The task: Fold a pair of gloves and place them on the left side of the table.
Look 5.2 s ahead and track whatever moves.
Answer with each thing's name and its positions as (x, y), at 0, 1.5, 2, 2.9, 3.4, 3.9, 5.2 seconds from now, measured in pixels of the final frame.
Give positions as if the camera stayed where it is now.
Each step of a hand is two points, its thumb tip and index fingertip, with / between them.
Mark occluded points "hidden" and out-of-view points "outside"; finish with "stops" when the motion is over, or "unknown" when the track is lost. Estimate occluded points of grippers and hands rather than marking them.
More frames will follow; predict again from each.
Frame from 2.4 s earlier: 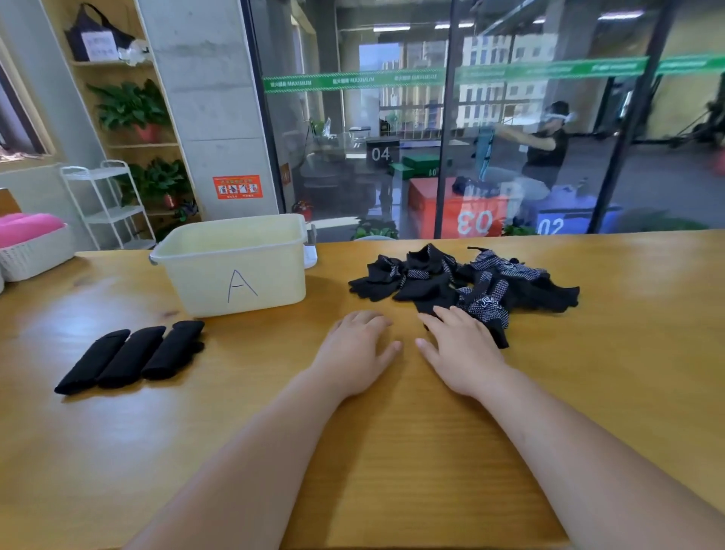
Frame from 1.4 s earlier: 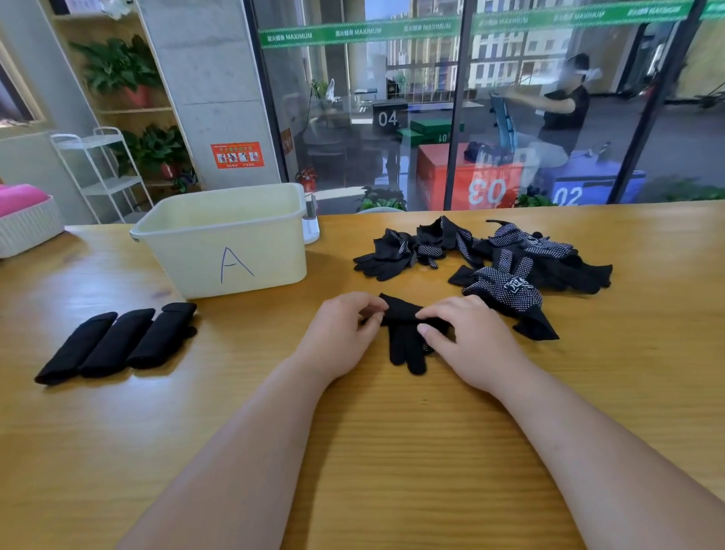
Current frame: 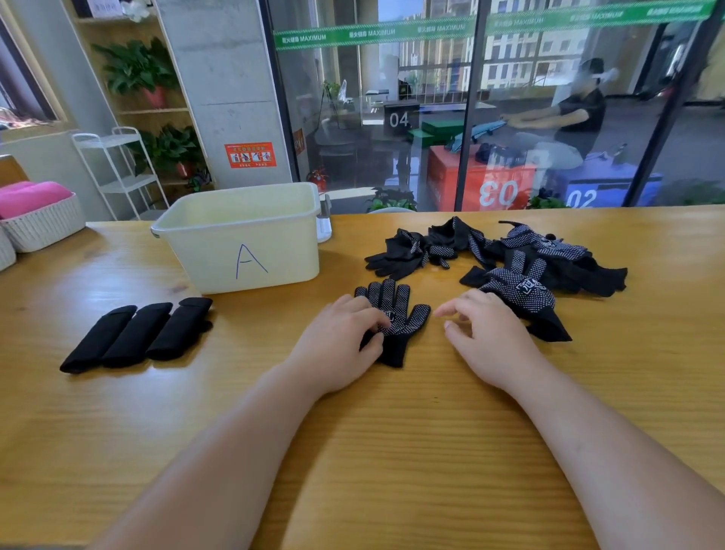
black dotted glove: (387, 322) (361, 317) stops
black dotted glove: (524, 295) (427, 313) (415, 322) (603, 330) stops
black dotted glove: hidden (477, 286) (477, 286) (479, 285) (442, 314) (441, 271) (478, 314)
left hand: (381, 332)/(388, 327) (378, 330)/(371, 326) (374, 329)/(367, 315) (384, 326)/(375, 314) (379, 324)/(371, 315) (379, 331)/(371, 313) (390, 313)/(378, 313)
right hand: (446, 322)/(433, 315) (444, 346)/(421, 334) (433, 350)/(416, 341) (453, 303)/(480, 279) (440, 330)/(440, 311) (464, 228)/(455, 231) (432, 307)/(438, 292)

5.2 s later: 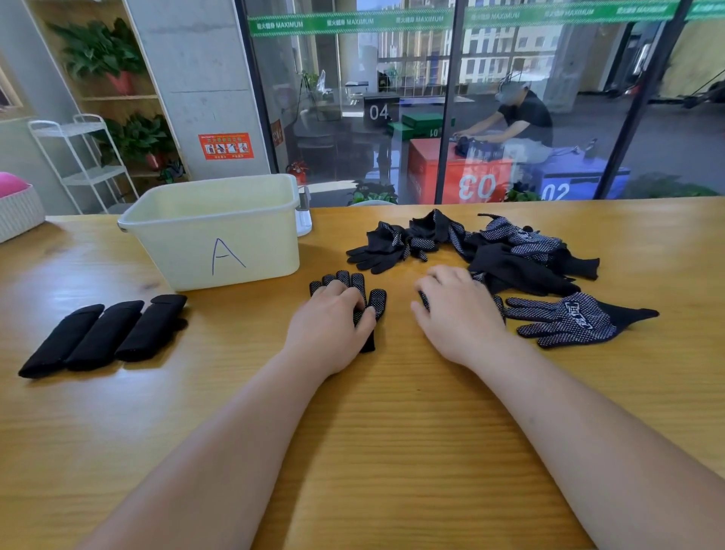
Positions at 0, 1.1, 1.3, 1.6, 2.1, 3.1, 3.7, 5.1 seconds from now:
black dotted glove: (377, 251) (376, 273) (377, 278) (372, 280) (408, 312) (405, 301) (412, 331) (394, 313)
left hand: (372, 306)/(360, 307) (339, 295)/(340, 309) (337, 296)/(339, 304) (338, 300)/(340, 304) (343, 310)/(341, 303) (352, 312)/(346, 296) (356, 322)/(349, 297) (350, 323)/(346, 292)
right hand: (414, 300)/(419, 285) (390, 290)/(388, 282) (391, 288)/(390, 282) (389, 274)/(385, 271) (418, 274)/(417, 261) (419, 271)/(403, 269) (388, 343)/(399, 320) (409, 344)/(405, 330)

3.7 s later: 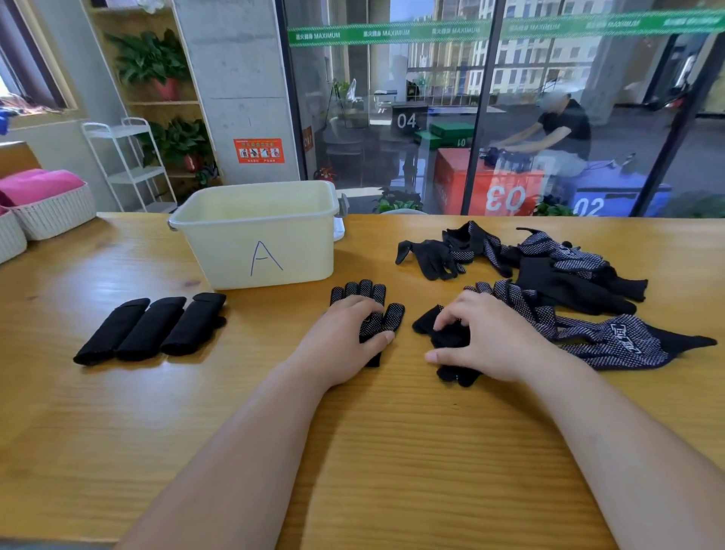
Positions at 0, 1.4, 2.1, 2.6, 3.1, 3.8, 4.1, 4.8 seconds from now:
black dotted glove: (372, 318) (372, 318) (372, 318) (372, 318) (343, 338) (337, 349) (337, 349) (330, 355)
black dotted glove: (450, 344) (432, 325) (439, 282) (439, 321) (438, 347) (422, 363) (422, 363) (416, 360)
left hand: (391, 331)/(384, 306) (385, 331)/(381, 300) (383, 318)/(383, 299) (377, 326)/(376, 304) (376, 389)/(374, 341) (367, 337)/(352, 304) (363, 368)/(359, 327) (358, 405)/(349, 385)
right hand: (425, 355)/(436, 331) (446, 357)/(442, 343) (462, 224)/(451, 218) (440, 350)/(433, 344) (410, 387)/(401, 352) (401, 343)/(409, 308) (397, 391)/(401, 339) (409, 391)/(399, 373)

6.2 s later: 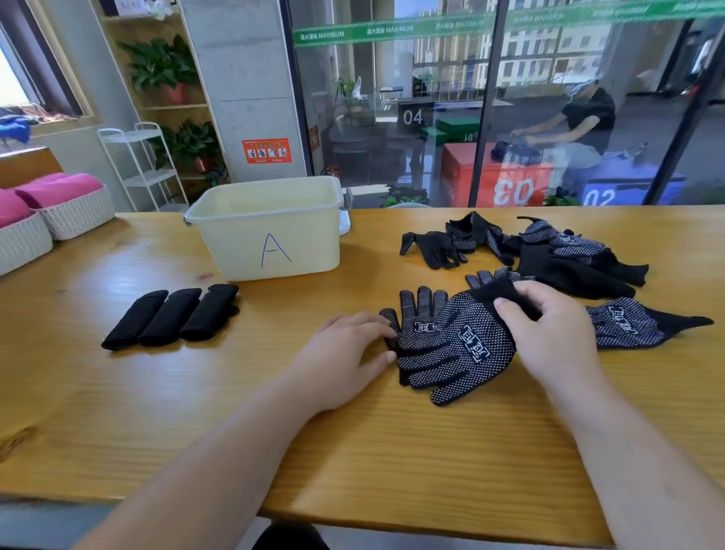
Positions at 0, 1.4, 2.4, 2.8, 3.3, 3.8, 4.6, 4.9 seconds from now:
black dotted glove: (467, 342) (405, 307) (406, 329) (403, 327) (401, 335) stops
left hand: (394, 352)/(395, 336) (395, 371)/(386, 333) (399, 372)/(372, 296) (383, 348)/(382, 307) (405, 366)/(385, 319) (363, 330)/(357, 310) (397, 346)/(396, 318) (396, 354)/(391, 319)
right hand: (498, 298)/(494, 289) (426, 320)/(418, 311) (430, 362)/(416, 354) (422, 339)/(408, 338) (389, 315)/(393, 289) (369, 325)/(383, 291) (403, 353)/(406, 313) (426, 386)/(416, 332)

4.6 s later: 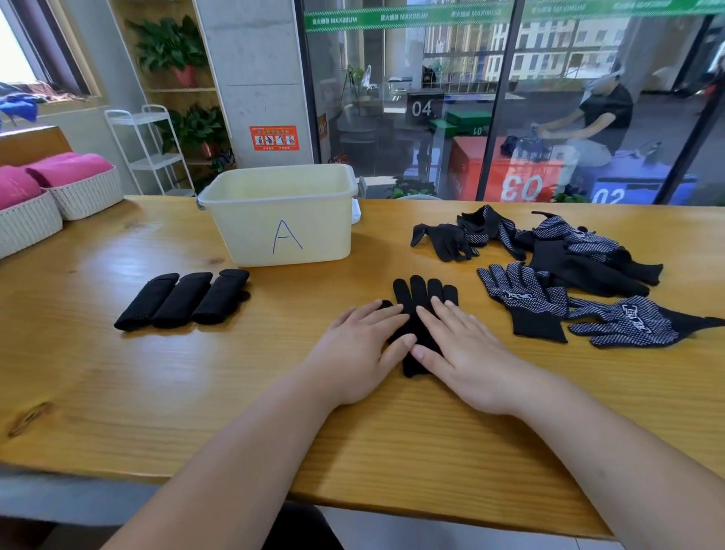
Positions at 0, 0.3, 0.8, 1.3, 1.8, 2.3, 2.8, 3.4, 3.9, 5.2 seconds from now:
black dotted glove: (419, 321) (419, 321) (430, 322) (428, 321) (432, 324) (430, 327) (431, 327) (430, 336) (429, 331) (409, 341)
left hand: (410, 336)/(408, 308) (409, 344)/(404, 309) (425, 375)/(417, 346) (422, 364)/(412, 352) (407, 342)/(405, 343) (410, 344)/(413, 333) (411, 334)/(411, 332) (407, 330)/(411, 325) (403, 326)/(406, 309) (364, 314)/(374, 290)
right hand: (416, 343)/(419, 304) (440, 377)/(429, 323) (445, 356)/(444, 355) (449, 363)/(444, 353) (447, 350)/(448, 340) (447, 351)/(442, 344) (446, 352)/(438, 327) (462, 339)/(444, 337) (457, 331)/(449, 313) (434, 331)/(412, 326)

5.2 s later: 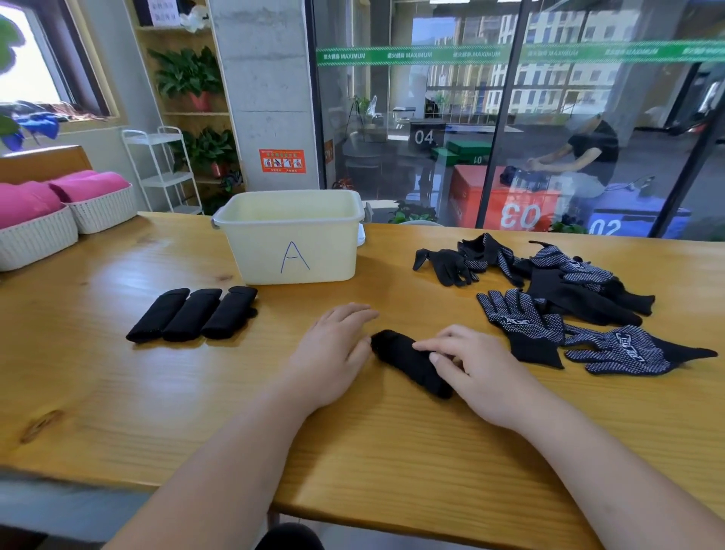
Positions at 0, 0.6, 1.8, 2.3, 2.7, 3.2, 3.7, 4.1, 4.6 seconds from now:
black dotted glove: (410, 362) (289, 324) (259, 311) stops
black dotted glove: (630, 350) (630, 350) (630, 350) (630, 350) (630, 350) (556, 340) (611, 343) stops
black dotted glove: (522, 324) (522, 324) (522, 324) (474, 317) (486, 346) (453, 342) (440, 322) (416, 322) (416, 322)
black dotted glove: (410, 362) (289, 324) (259, 311) stops
black glove: (577, 298) (577, 298) (577, 298) (577, 298) (577, 298) (577, 298) (577, 298) (520, 312) (489, 313)
left hand: (367, 334)/(377, 311) (254, 317)/(261, 304) (424, 313)/(417, 294) (443, 322)/(455, 307) (485, 351)/(484, 330) (461, 349)/(453, 332) (435, 327)/(443, 305) (424, 325)/(419, 308) (423, 319)/(417, 309)
right hand: (434, 353)/(413, 347) (296, 323)/(299, 306) (443, 317)/(443, 299) (467, 344)/(457, 330) (540, 341)/(544, 329) (496, 348)/(491, 337) (496, 323)/(506, 306) (459, 352)/(453, 336) (481, 308)/(482, 308)

